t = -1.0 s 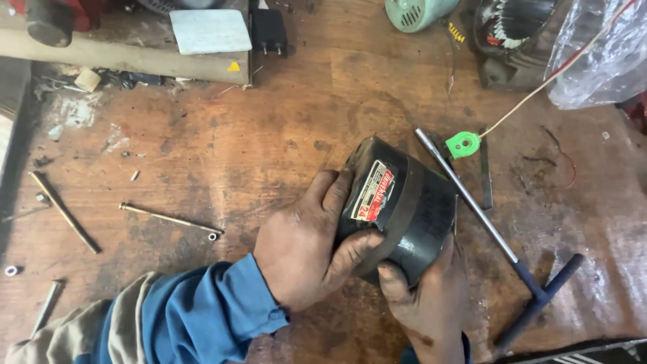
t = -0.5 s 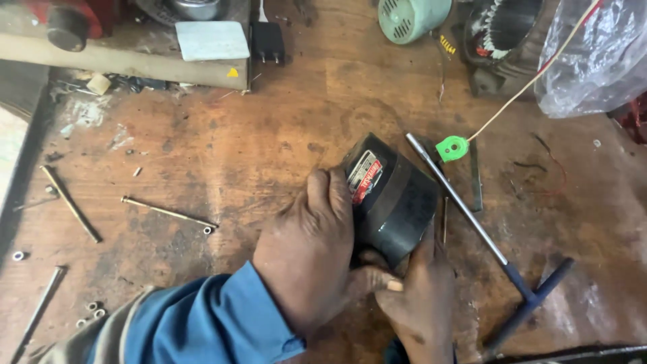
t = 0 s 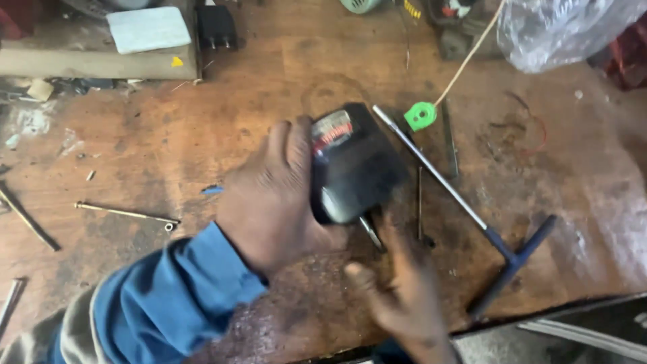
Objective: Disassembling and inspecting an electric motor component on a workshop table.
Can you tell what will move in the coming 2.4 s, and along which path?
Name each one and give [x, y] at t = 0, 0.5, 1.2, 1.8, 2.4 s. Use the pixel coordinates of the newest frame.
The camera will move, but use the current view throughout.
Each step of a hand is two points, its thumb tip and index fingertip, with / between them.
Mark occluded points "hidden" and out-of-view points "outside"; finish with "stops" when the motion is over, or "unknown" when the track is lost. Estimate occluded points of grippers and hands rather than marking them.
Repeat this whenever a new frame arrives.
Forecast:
black electric motor: [354, 165] [330, 165] [311, 159] [304, 158] [302, 157]
long metal bolt: [420, 203] [420, 203] [414, 200] [451, 242] [393, 252]
left hand: [332, 238]/[294, 123] [307, 234]/[274, 121] [277, 222]/[263, 113] [270, 213]/[259, 108] [272, 214]/[259, 112]
right hand: [355, 268]/[387, 211] [426, 260]/[413, 225] [429, 256]/[414, 220] [471, 258]/[463, 240] [414, 264]/[420, 238]

